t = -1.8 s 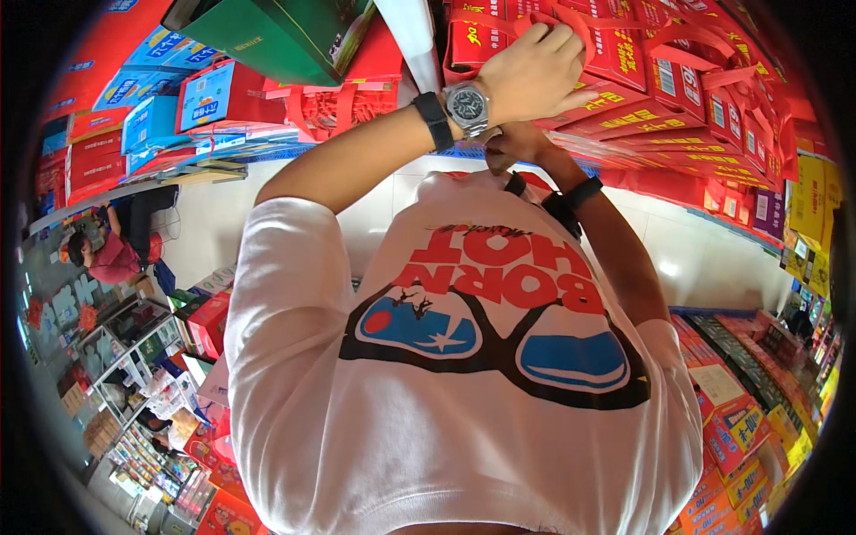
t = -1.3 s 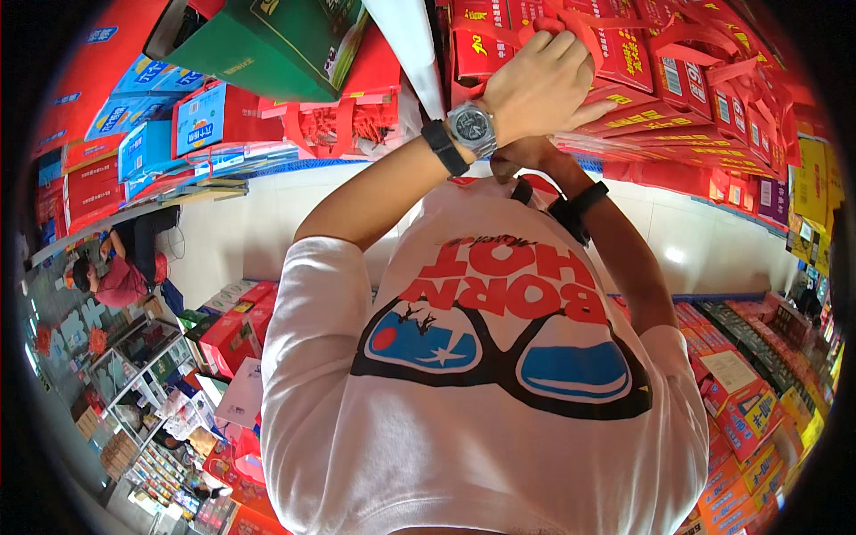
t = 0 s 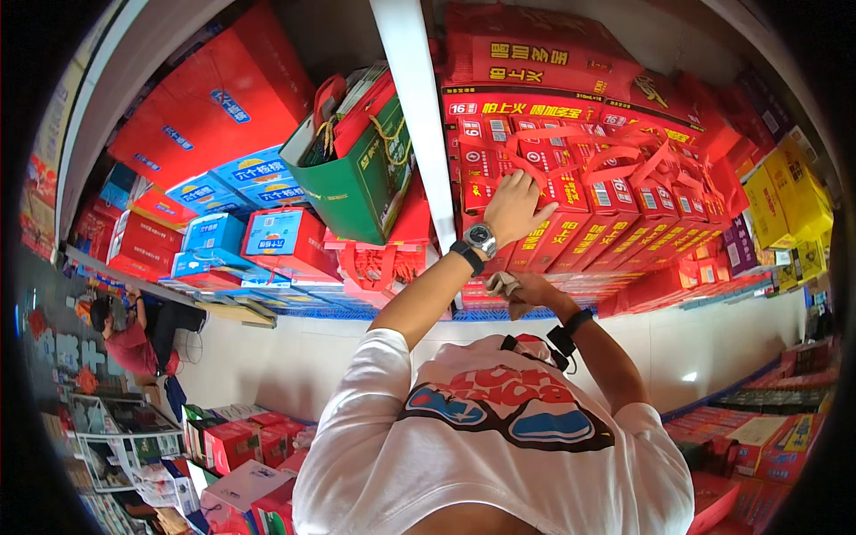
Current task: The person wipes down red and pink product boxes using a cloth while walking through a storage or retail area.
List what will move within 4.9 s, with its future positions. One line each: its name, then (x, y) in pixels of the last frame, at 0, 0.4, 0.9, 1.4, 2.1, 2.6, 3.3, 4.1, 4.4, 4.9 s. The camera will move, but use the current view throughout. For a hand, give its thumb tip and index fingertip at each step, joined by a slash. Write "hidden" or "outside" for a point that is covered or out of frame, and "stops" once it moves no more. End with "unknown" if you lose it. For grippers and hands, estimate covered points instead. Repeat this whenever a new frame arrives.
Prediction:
beige cleaning cloth: (502, 285) (513, 295) (527, 310) (485, 293) (402, 122) (421, 128) (360, 44) (390, 79) (353, 67) (445, 175)
left hand: (555, 207)/(534, 184) (514, 192)/(495, 167) (418, 85)/(426, 94) (439, 156)/(445, 156) (448, 187)/(437, 163) (447, 189)/(437, 163) (442, 188)/(438, 177) (436, 191)/(436, 179) (432, 190)/(434, 179) (446, 205)/(448, 198)
right hand: (509, 290)/(505, 279) (520, 303)/(512, 290) (536, 317)/(524, 301) (494, 304)/(488, 286) (400, 162)/(377, 140) (432, 152)/(415, 143) (363, 74)/(343, 30) (393, 87)/(365, 75) (364, 70)/(350, 61) (443, 211)/(421, 199)

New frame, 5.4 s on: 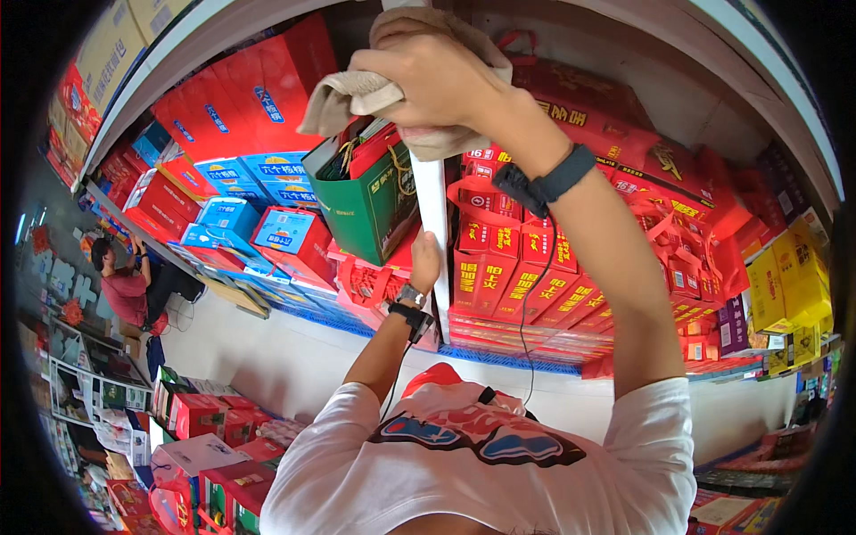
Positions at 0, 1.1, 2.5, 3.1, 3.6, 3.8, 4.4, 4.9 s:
beige cleaning cloth: (401, 91) (380, 126) (386, 127) (385, 151) (406, 218) (412, 215) (402, 207) (411, 257)
left hand: (428, 230)/(437, 224) (431, 230)/(436, 225) (432, 239)/(434, 231) (433, 240)/(437, 235) (437, 243)/(435, 237) (442, 243)/(439, 238) (412, 268)/(420, 255) (375, 265)/(383, 265)
right hand: (371, 103)/(370, 79) (356, 134)/(365, 105) (344, 97)/(362, 81) (354, 121)/(370, 103) (398, 224)/(393, 210) (415, 218)/(402, 204) (398, 194)/(411, 178) (414, 256)/(430, 237)

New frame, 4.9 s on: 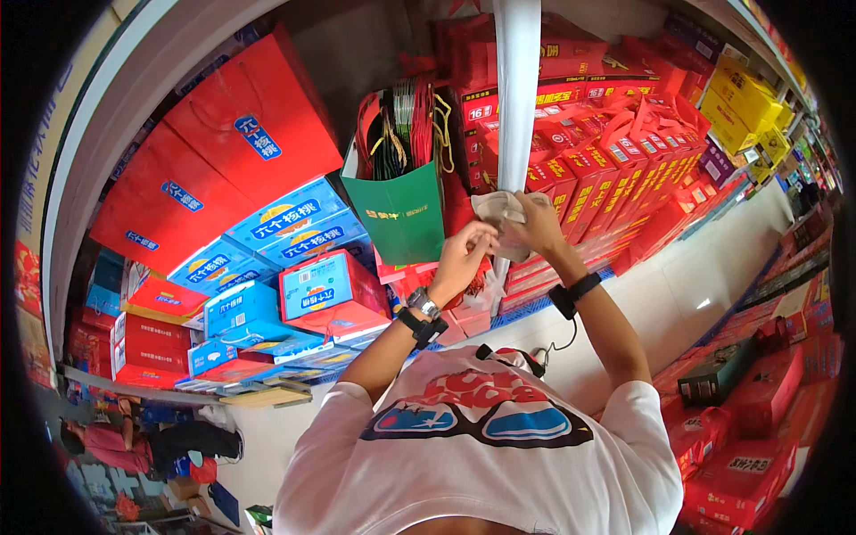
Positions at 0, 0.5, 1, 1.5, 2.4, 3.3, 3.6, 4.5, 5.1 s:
beige cleaning cloth: (503, 218) (621, 267) (659, 233) (710, 181) (738, 183) (710, 172) (686, 131) (691, 174) (697, 176)
left hand: (489, 237)/(495, 233) (541, 65)/(495, 53) (519, 80)/(480, 88) (502, 97)/(463, 119) (805, 174)/(798, 175) (807, 169)/(794, 162) (791, 159)/(781, 153) (696, 129)/(692, 129) (703, 141)/(700, 135)
right hand: (506, 215)/(511, 191) (630, 249)/(629, 240) (666, 217)/(662, 209) (719, 165)/(714, 166) (744, 165)/(739, 164) (713, 156)/(706, 155) (689, 130)/(681, 131) (686, 158)/(680, 164) (695, 162)/(686, 171)

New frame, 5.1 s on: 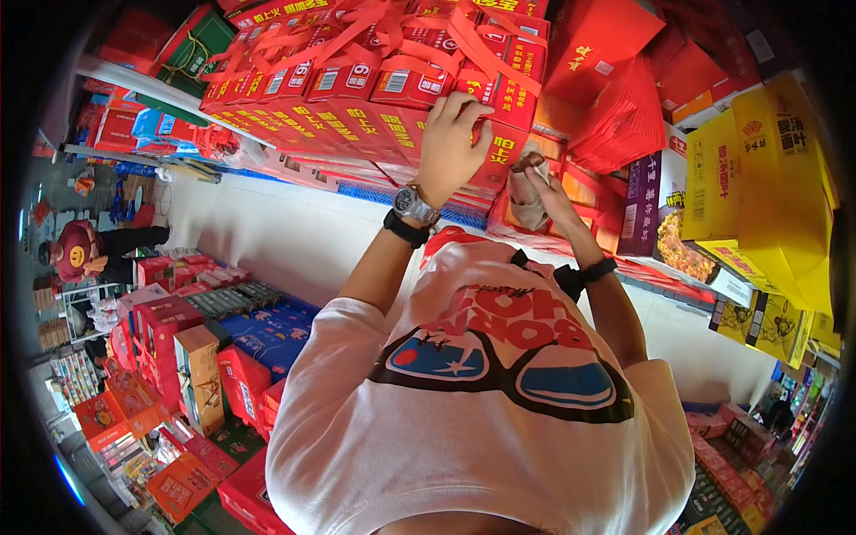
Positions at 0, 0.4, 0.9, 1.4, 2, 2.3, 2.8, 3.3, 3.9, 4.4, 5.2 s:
beige cleaning cloth: (528, 191) (534, 139) (539, 142) (549, 94) (559, 116) (514, 114) (520, 111) (542, 316) (472, 301) (554, 429) (594, 464)
left hand: (489, 124)/(492, 109) (485, 129)/(486, 114) (506, 123)/(504, 106) (489, 127)/(486, 111) (492, 128)/(485, 109) (488, 128)/(484, 106) (487, 138)/(491, 118) (429, 199)/(432, 201) (422, 231)/(432, 236) (577, 427)/(579, 434) (632, 469)/(627, 471)
right hand: (532, 166)/(524, 171) (543, 111)/(530, 113) (540, 106)/(535, 113) (559, 64)/(534, 84) (540, 150)/(533, 122) (522, 114)/(519, 87) (517, 108)/(517, 82) (584, 341)/(590, 325) (476, 310)/(491, 308) (544, 438)/(554, 430) (593, 465)/(587, 458)

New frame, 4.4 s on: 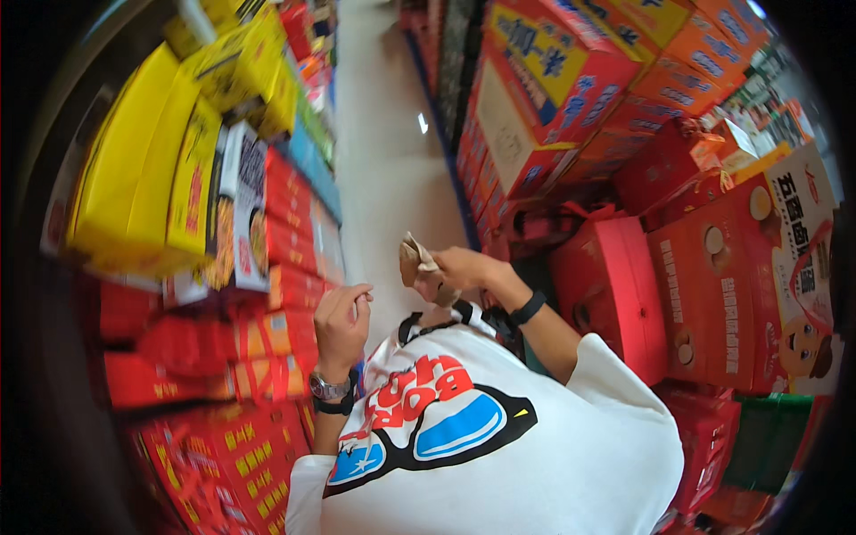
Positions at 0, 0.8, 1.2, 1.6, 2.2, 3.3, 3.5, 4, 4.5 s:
beige cleaning cloth: (424, 272) (454, 182) (450, 168) (485, 144) (498, 137) (423, 38) (426, 36) (441, 7) outside
left hand: (360, 297)/(366, 289) (434, 134)/(442, 136) (421, 120)/(427, 124) (462, 105)/(465, 109) (494, 90)/(498, 95) (408, 31)/(410, 34) (409, 26)/(412, 28) (420, 5)/(422, 7) outside
right hand: (437, 277)/(427, 269) (452, 185)/(453, 194) (450, 171)/(451, 180) (487, 146)/(486, 157) (498, 136)/(498, 149) (425, 33)/(427, 44) (426, 32)/(431, 42) (440, 6)/(441, 12) outside

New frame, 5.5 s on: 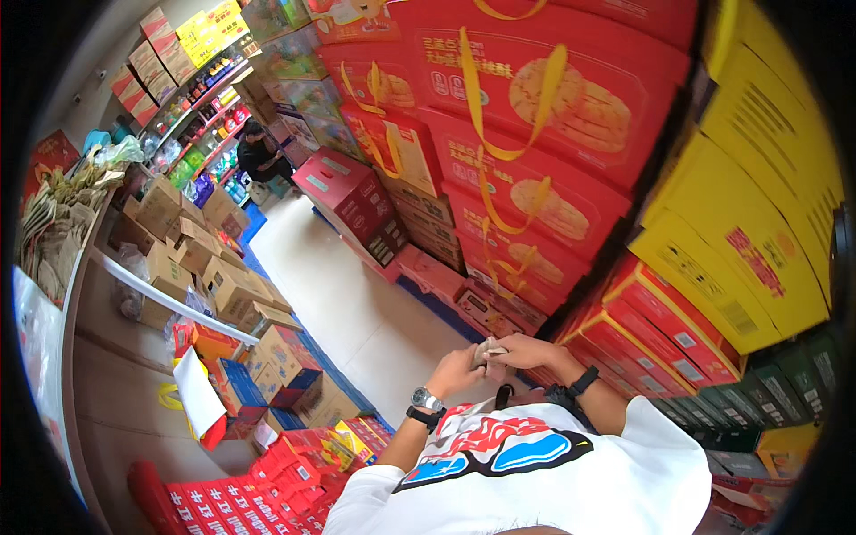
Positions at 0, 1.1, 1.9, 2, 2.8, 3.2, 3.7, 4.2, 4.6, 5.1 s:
beige cleaning cloth: (490, 357) (389, 257) (400, 260) (398, 260) (388, 359) (391, 406) (406, 379) (413, 368) (410, 376) (403, 399)
pink gift box with yellow handle: (486, 313) (486, 313) (486, 313) (486, 313) (486, 313) (486, 313) (491, 331) (495, 334) (484, 340) (458, 384)
left hand: (487, 367)/(481, 353) (376, 260)/(383, 252) (383, 254)/(397, 254) (381, 252)/(395, 253) (417, 312)/(420, 313) (456, 334)/(460, 330) (491, 336)/(492, 329) (497, 338)/(489, 335) (480, 339)/(472, 333) (452, 376)/(447, 368)
right hand: (490, 358)/(491, 354) (385, 254)/(390, 256) (393, 267)/(410, 254) (393, 266)/(409, 255) (381, 356)/(396, 363) (391, 402)/(395, 412) (402, 374)/(409, 382) (408, 363)/(417, 373) (404, 371)/(413, 381) (401, 391)/(399, 395)

